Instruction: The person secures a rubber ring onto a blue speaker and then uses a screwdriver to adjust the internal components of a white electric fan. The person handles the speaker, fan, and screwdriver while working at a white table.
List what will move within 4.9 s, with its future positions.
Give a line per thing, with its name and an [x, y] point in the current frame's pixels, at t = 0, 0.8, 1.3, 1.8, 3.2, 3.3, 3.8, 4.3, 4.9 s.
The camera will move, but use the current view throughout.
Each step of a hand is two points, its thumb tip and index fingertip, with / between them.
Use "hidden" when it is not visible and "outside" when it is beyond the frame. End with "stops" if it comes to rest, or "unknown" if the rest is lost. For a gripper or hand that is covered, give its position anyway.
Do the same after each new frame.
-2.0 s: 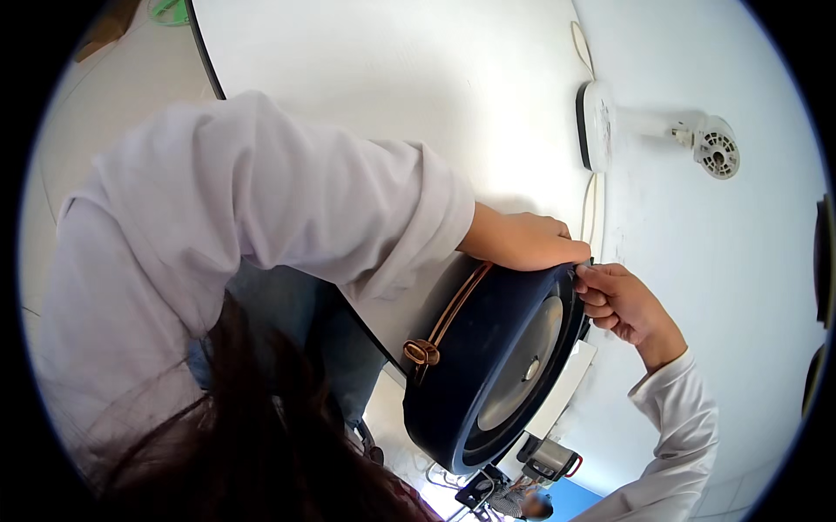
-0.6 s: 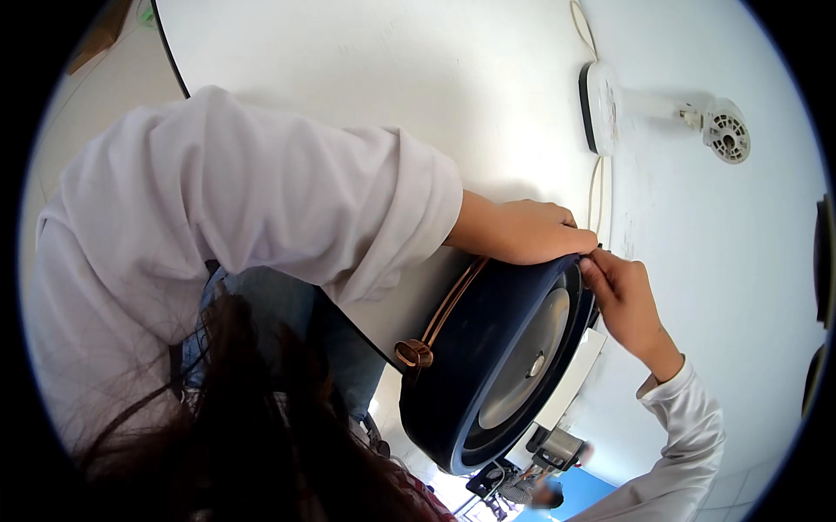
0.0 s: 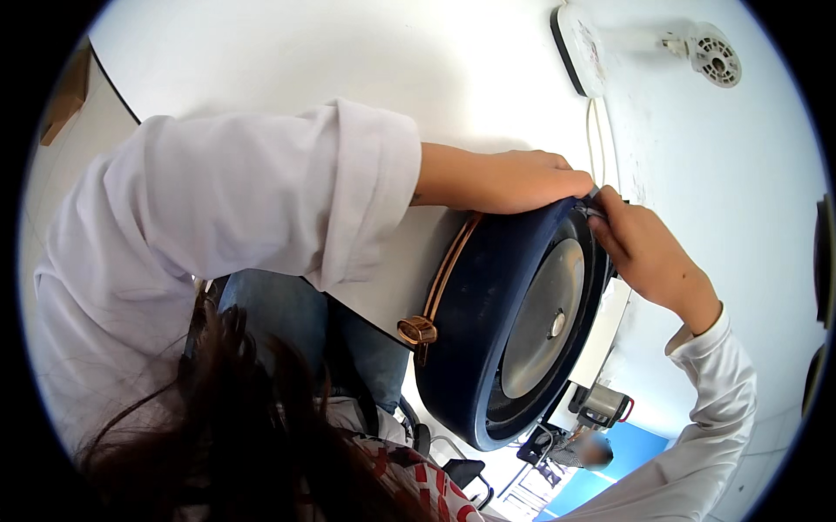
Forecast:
round dark blue appliance base (speaker): [517, 320] [517, 315] [527, 311] [522, 302] [505, 299] [505, 299] [510, 306] [510, 309] [503, 304]
left hand: [579, 181]/[564, 194] [579, 176]/[565, 197] [563, 183]/[562, 195] [545, 162]/[540, 145] [545, 182]/[545, 159] [547, 184]/[545, 160] [579, 157]/[597, 135] [614, 201]/[606, 174] [608, 200]/[594, 173]
right hand: [590, 233]/[607, 230] [586, 214]/[605, 226] [572, 214]/[575, 224] [570, 199]/[576, 186] [576, 203]/[578, 183] [578, 199]/[579, 177] [587, 191]/[584, 173] [583, 187]/[582, 169] [579, 177]/[580, 163]

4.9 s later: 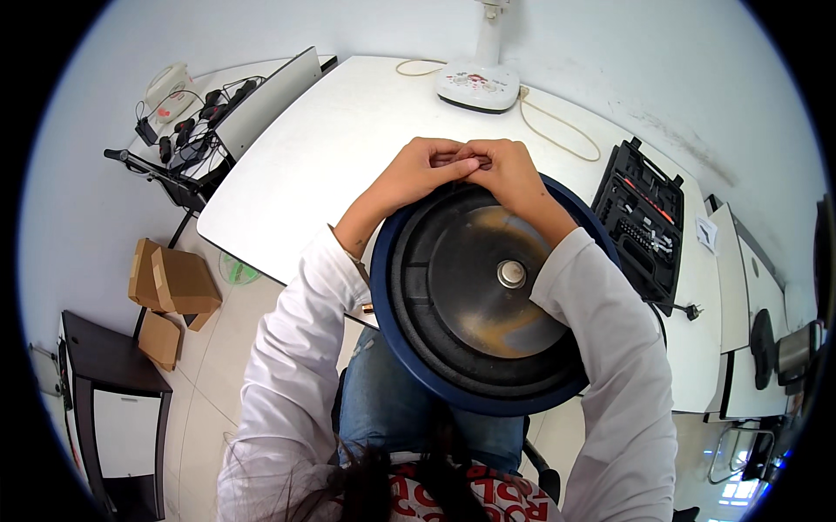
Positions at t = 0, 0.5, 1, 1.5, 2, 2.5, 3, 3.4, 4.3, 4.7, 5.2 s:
round dark blue appliance base (speaker): [495, 292] [496, 291] [510, 282] [502, 278] [485, 279] [497, 286] [496, 287] [496, 288] [500, 290] [508, 291] [483, 287]
small metal screwdriver bit: hidden hidden hidden [453, 162] [434, 174] [438, 155] [446, 167] [447, 170] [468, 170] [441, 166] [310, 263]
left hand: [474, 163]/[479, 156] [471, 159]/[485, 166] [481, 158]/[480, 153] [454, 174]/[454, 157] [446, 179]/[434, 176] [442, 160]/[440, 145] [449, 175]/[441, 167] [450, 179]/[443, 171] [465, 175]/[472, 164] [446, 168]/[450, 163] [338, 252]/[343, 241]
right hand: [461, 171]/[461, 162] [454, 169]/[461, 162] [473, 162]/[484, 161] [443, 165]/[461, 167] [539, 362]/[537, 325] [629, 379]/[618, 375] [601, 367]/[594, 363] [601, 364]/[594, 362] [596, 371]/[592, 368] [584, 364]/[600, 345] [651, 351]/[671, 342]

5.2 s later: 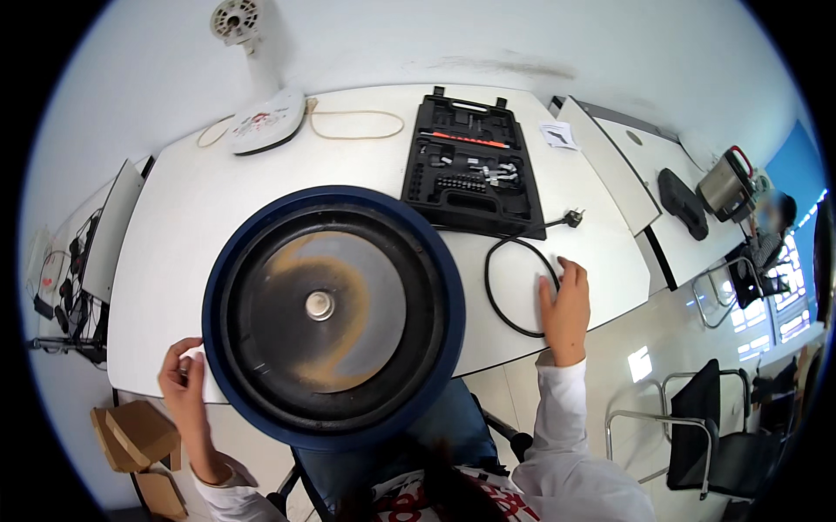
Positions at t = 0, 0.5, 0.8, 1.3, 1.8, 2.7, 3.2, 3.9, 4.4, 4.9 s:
round dark blue appliance base (speaker): [333, 316] [332, 316] [329, 317] [323, 322] [317, 324] [301, 333] [314, 325] [308, 315] [277, 302] [211, 280]
black power cord: [536, 264] [547, 260] [523, 196] [387, 229] [290, 292] [338, 278] [359, 271] [341, 265] [274, 256] [178, 245]
small metal screwdriver bit: [182, 375] [219, 416] [223, 416] [225, 413] [225, 412] hidden hidden hidden hidden hidden
left hand: [196, 354]/[196, 342] [237, 402]/[205, 364] [244, 400]/[213, 362] [248, 398]/[218, 358] [248, 398]/[218, 359] [235, 395]/[229, 370] [227, 392]/[230, 368] [231, 392]/[218, 362] [209, 383]/[200, 355] [178, 377]/[167, 357]
right hand: [546, 280]/[563, 260] [580, 285]/[575, 277] [580, 229]/[576, 210] [454, 284]/[458, 236] [373, 410]/[331, 400] [437, 413]/[468, 269] [446, 411]/[417, 368] [423, 412]/[397, 373] [373, 395]/[344, 351] [261, 356]/[248, 319]

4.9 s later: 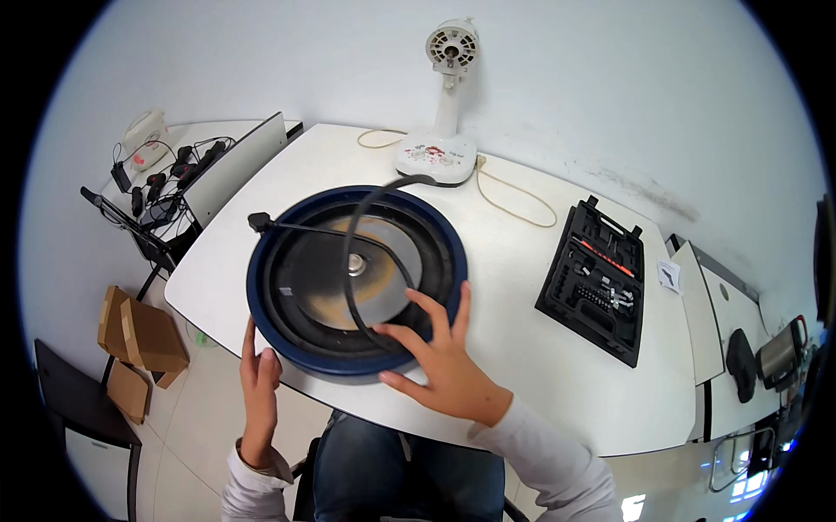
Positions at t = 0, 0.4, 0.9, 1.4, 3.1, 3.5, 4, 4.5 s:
round dark blue appliance base (speaker): [357, 282] [309, 230] [302, 183] [312, 154] [316, 139] stops
black power cord: [366, 243] [297, 190] [285, 144] hidden [311, 103] stops
white electric fan body: [441, 137] [441, 137] [441, 137] [441, 137] [445, 139] [446, 141] [458, 154] [447, 176]
left hand: [265, 344]/[255, 317] [250, 274]/[239, 270] [248, 208]/[253, 216] [296, 186]/[269, 191] [398, 156]/[390, 158] [413, 154]/[400, 169] [417, 173]/[405, 182] [396, 204]/[382, 205]
right hand: [384, 375]/[385, 337] [309, 292]/[318, 256] [294, 219]/[307, 197] unknown

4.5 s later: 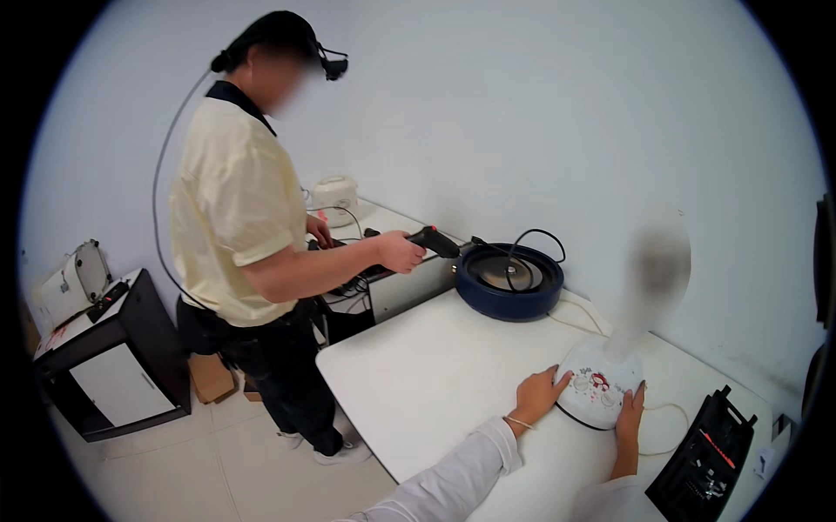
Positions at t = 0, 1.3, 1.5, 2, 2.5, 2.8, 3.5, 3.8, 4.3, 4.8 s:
white electric fan body: [619, 355] [617, 371] [617, 371] [617, 371] [619, 371] [620, 371] [616, 368] [612, 381] [609, 439] [598, 474]
small metal screwdriver bit: hidden hidden hidden hidden [503, 361] hidden hidden hidden hidden [469, 518]
left hand: [571, 374]/[557, 368] [571, 393]/[552, 387] [571, 392]/[553, 386] [570, 393]/[551, 386] [500, 349]/[513, 348] [551, 386]/[557, 383] [559, 388]/[557, 383] [551, 400]/[549, 396] [527, 465]/[526, 456] [480, 503]/[502, 485]

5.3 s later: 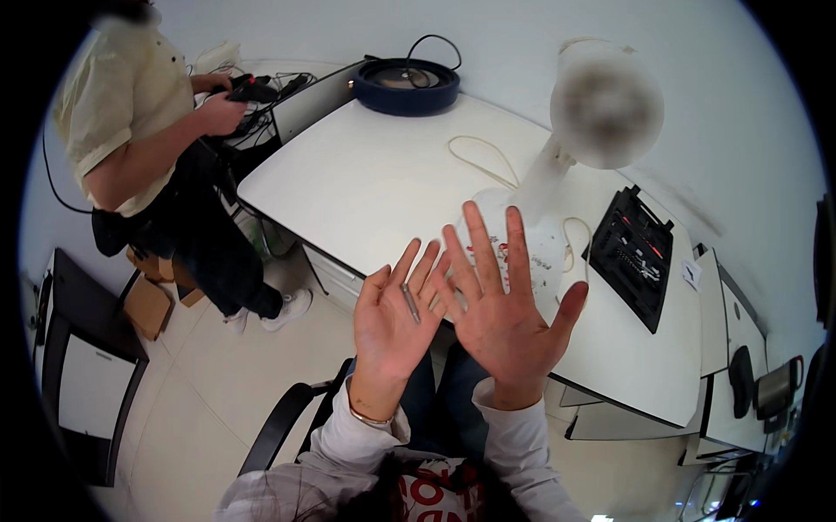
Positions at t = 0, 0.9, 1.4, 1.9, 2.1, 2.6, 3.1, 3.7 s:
small metal screwdriver bit: [410, 303] [453, 287] [612, 322] [611, 298] hidden hidden hidden hidden
left hand: [386, 268]/[420, 242] [393, 272]/[396, 229] [413, 268]/[401, 228] [422, 270]/[409, 236] [427, 268]/[411, 234] [447, 287]/[412, 243] [458, 265]/[425, 210] [482, 340]/[459, 260]
right hand: [589, 282]/[507, 206] [452, 296]/[453, 282] [612, 332]/[613, 327] [613, 305]/[614, 302] [614, 294]/[613, 289] [617, 305]/[627, 287] [471, 372]/[461, 274] [494, 366]/[478, 276]

